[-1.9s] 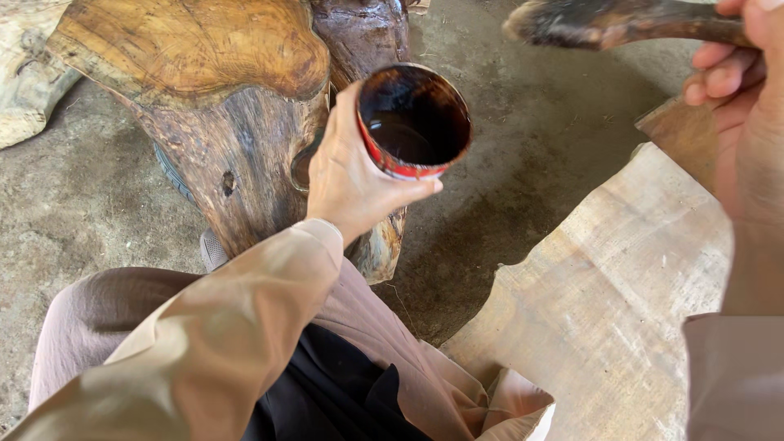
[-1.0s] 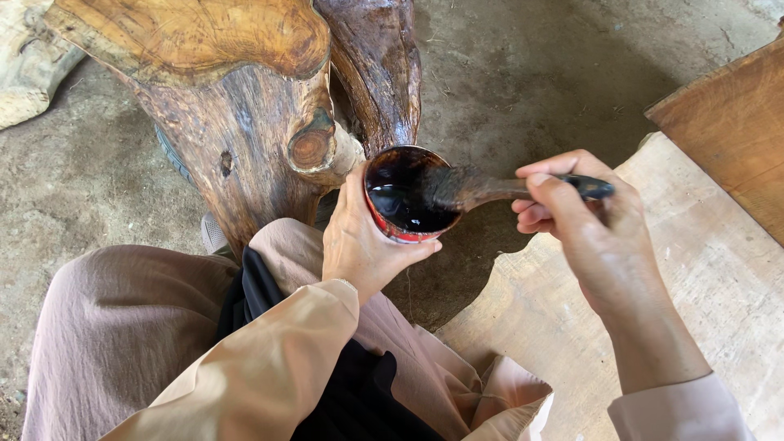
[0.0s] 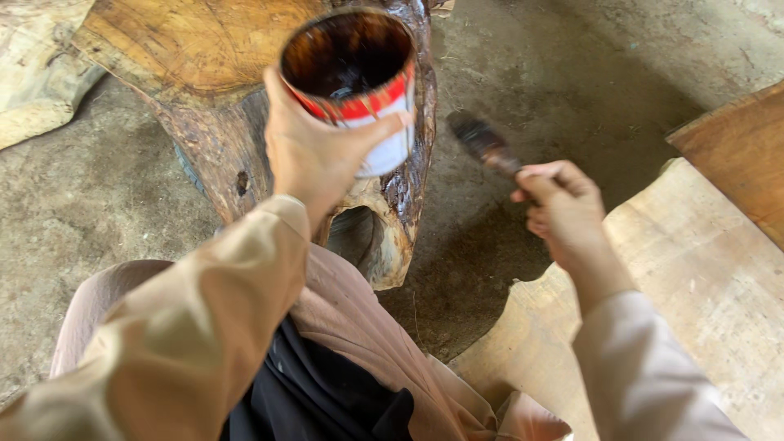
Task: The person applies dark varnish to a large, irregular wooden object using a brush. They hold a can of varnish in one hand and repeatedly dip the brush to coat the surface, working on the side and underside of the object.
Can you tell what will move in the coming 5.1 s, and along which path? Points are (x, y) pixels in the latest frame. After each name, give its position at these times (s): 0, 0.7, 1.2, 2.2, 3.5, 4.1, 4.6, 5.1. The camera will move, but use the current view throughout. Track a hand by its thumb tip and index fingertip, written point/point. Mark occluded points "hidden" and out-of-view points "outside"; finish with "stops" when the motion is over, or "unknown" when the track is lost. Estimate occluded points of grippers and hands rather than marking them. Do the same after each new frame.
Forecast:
red and white varnish can: (353, 91) (237, 51) (227, 62) (205, 112) (230, 102) (247, 102) (252, 113) (252, 105)
dark wooden-handled paintbrush: (500, 159) (403, 172) (423, 200) (400, 245) (438, 202) (442, 213) (440, 207) (448, 178)
left hand: (404, 125)/(309, 59) (283, 67)/(179, 12) (281, 80)/(176, 25) (267, 138)/(146, 78) (287, 135)/(179, 65) (306, 137)/(197, 73) (310, 148)/(198, 74) (309, 142)/(203, 68)
right hand: (528, 174)/(529, 173) (424, 181)/(425, 176) (436, 207)/(437, 195) (408, 262)/(421, 255) (448, 209)/(449, 208) (454, 226)/(456, 219) (458, 221)/(457, 211) (466, 187)/(460, 178)

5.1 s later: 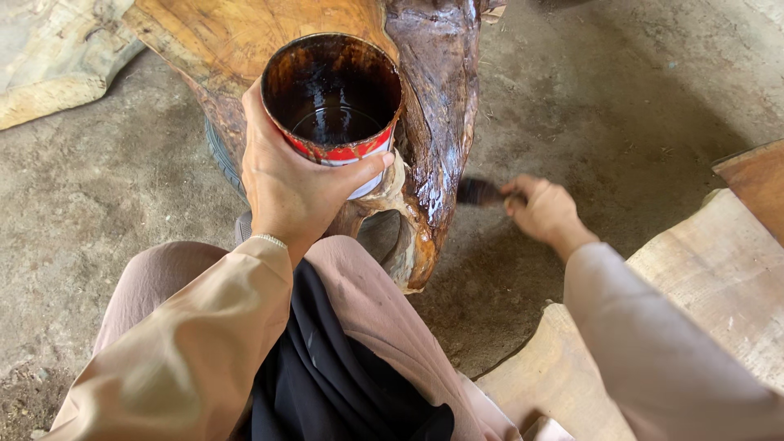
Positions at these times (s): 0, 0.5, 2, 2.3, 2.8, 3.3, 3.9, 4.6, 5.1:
red and white varnish can: (333, 113) (338, 112) (330, 122) (334, 116) (307, 108) (295, 120) (302, 122) (319, 122) (319, 116)
dark wooden-handled paintbrush: (492, 194) (490, 226) (456, 232) (436, 260) (413, 251) (399, 257) (430, 266) (420, 241) (448, 246)
left hand: (384, 154)/(290, 71) (390, 153)/(295, 69) (382, 162)/(287, 80) (382, 157)/(291, 75) (355, 150)/(263, 69) (347, 163)/(246, 81) (356, 165)/(259, 83) (369, 165)/(275, 79) (367, 156)/(271, 71)
right hand: (512, 204)/(505, 194) (508, 223)/(501, 213) (472, 234)/(471, 222) (460, 275)/(461, 264) (420, 278)/(428, 266) (408, 279)/(405, 273) (447, 277)/(447, 275) (439, 250)/(438, 248) (465, 248)/(462, 249)

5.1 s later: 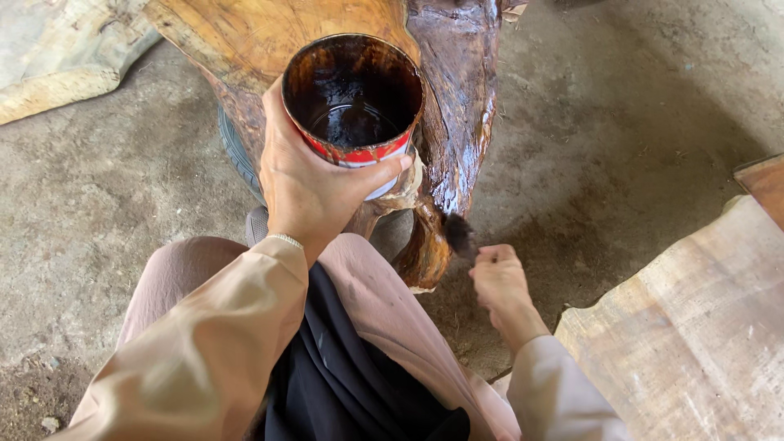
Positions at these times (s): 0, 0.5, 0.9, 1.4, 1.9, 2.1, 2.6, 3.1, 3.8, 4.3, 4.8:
red and white varnish can: (354, 114) (347, 125) (353, 138) (357, 148) (370, 142) (364, 140) (373, 135) (375, 139) (372, 153) (367, 152) (350, 150)
dark wooden-handled paintbrush: (467, 247) (477, 236) (478, 226) (459, 216) (487, 208) (486, 186) (475, 164) (483, 150) (491, 210) (478, 213) (478, 235)
left hand: (401, 156)/(308, 67) (403, 168)/(299, 80) (410, 181)/(299, 92) (414, 195)/(309, 107) (425, 188)/(323, 97) (417, 187)/(315, 93) (426, 182)/(328, 92) (429, 186)/(333, 95) (427, 198)/(322, 109) (428, 199)/(316, 107) (410, 197)/(294, 106)
right hand: (484, 250)/(481, 251) (484, 243)/(479, 241) (491, 239)/(490, 244) (477, 225)/(478, 229) (502, 211)/(496, 216) (502, 192)/(497, 198) (492, 171)/(491, 163) (501, 174)/(497, 173) (511, 226)/(510, 219) (503, 228)/(503, 223) (494, 262)/(503, 256)

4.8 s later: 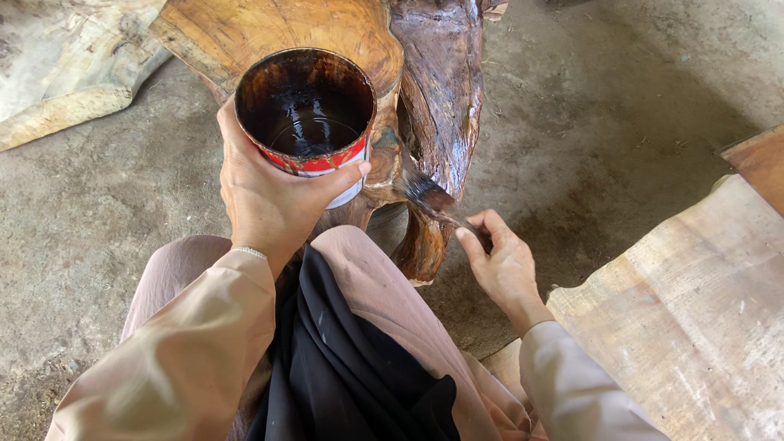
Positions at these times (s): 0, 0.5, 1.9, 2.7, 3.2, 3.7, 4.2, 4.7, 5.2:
red and white varnish can: (307, 125) (312, 128) (411, 177) (391, 170) (310, 127) (332, 125) (347, 150) (344, 151) (335, 150)
dark wooden-handled paintbrush: (446, 211) (456, 199) (572, 162) (505, 163) (500, 136) (446, 199) (454, 204) (424, 227) (445, 230)
left hand: (363, 165)/(258, 90) (369, 166)/(268, 90) (435, 239)/(359, 125) (419, 240)/(330, 108) (339, 183)/(254, 78) (379, 164)/(288, 83) (389, 198)/(301, 104) (384, 196)/(294, 98) (382, 199)/(284, 103)
right hand: (461, 234)/(470, 230) (469, 218)/(477, 213) (586, 151)/(566, 149) (507, 160)/(500, 157) (567, 142)/(544, 136) (476, 196)/(469, 194) (476, 206)/(468, 203) (438, 224)/(432, 220) (458, 227)/(453, 220)

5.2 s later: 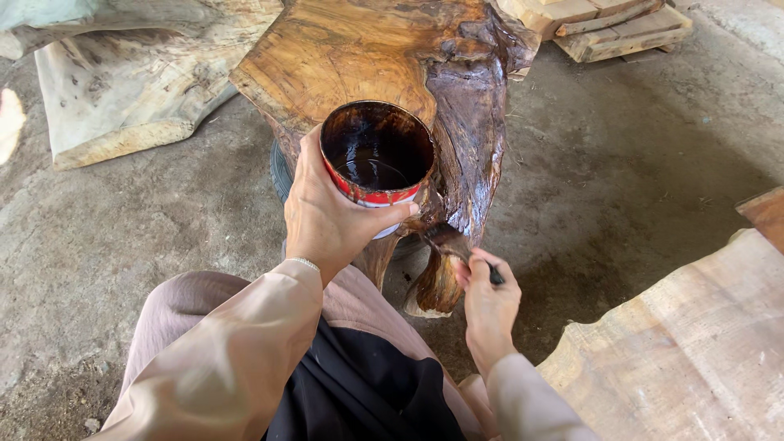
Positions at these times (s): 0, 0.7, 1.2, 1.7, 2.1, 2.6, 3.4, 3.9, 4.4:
red and white varnish can: (377, 165) (377, 164) (378, 161) (373, 161) (370, 160) (369, 162) (368, 153) (372, 151) (374, 150)
dark wooden-handled paintbrush: (463, 251) (448, 254) (440, 258) (451, 236) (486, 213) (488, 212) (467, 237) (513, 211) (486, 219)
left hand: (411, 208)/(341, 128) (411, 205)/(339, 124) (412, 203)/(342, 122) (407, 201)/(336, 122) (406, 203)/(332, 123) (405, 203)/(328, 123) (414, 196)/(323, 109) (418, 199)/(312, 102) (423, 201)/(312, 95)
right hand: (475, 248)/(471, 243) (468, 265)/(462, 264) (456, 266)/(449, 265) (472, 238)/(466, 243) (508, 211)/(497, 209) (519, 213)/(506, 210) (479, 251)/(482, 240) (525, 223)/(524, 213) (503, 230)/(499, 215)

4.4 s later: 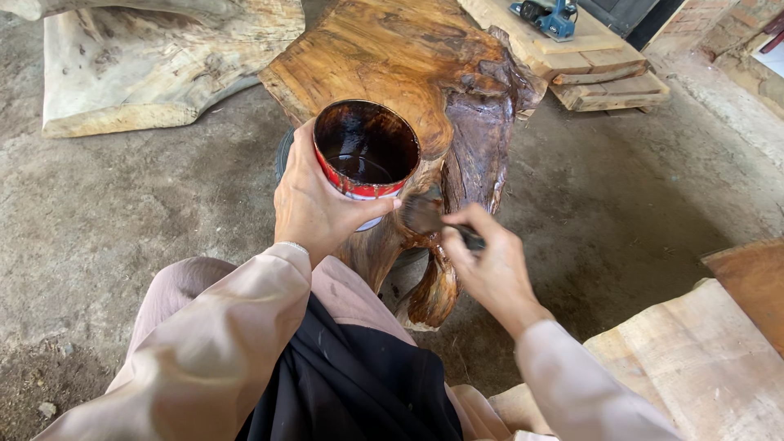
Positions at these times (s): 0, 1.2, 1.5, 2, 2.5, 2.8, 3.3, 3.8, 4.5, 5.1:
red and white varnish can: (365, 160) (396, 184) (419, 195) (426, 182) (442, 171) (440, 165) (439, 153) (442, 155) (443, 160) (443, 143)
dark wooden-handled paintbrush: (441, 224) (474, 304) (544, 299) (509, 244) (527, 224) (532, 200) (524, 237) (514, 253) (528, 246) (508, 188)
left hand: (395, 201)/(327, 118) (429, 227)/(354, 134) (450, 242)/(380, 146) (452, 222)/(397, 144) (460, 210)/(420, 133) (459, 204)/(418, 128) (462, 192)/(420, 117) (466, 195)/(421, 120) (467, 200)/(421, 123) (466, 182)/(423, 105)
right hand: (452, 233)/(451, 222) (507, 318)/(491, 315) (576, 322)/(562, 314) (552, 265)/(541, 263) (561, 224)/(547, 222) (561, 199)/(547, 200) (558, 239)/(544, 238) (548, 253)/(536, 253) (559, 250)/(546, 250) (526, 171)/(523, 178)

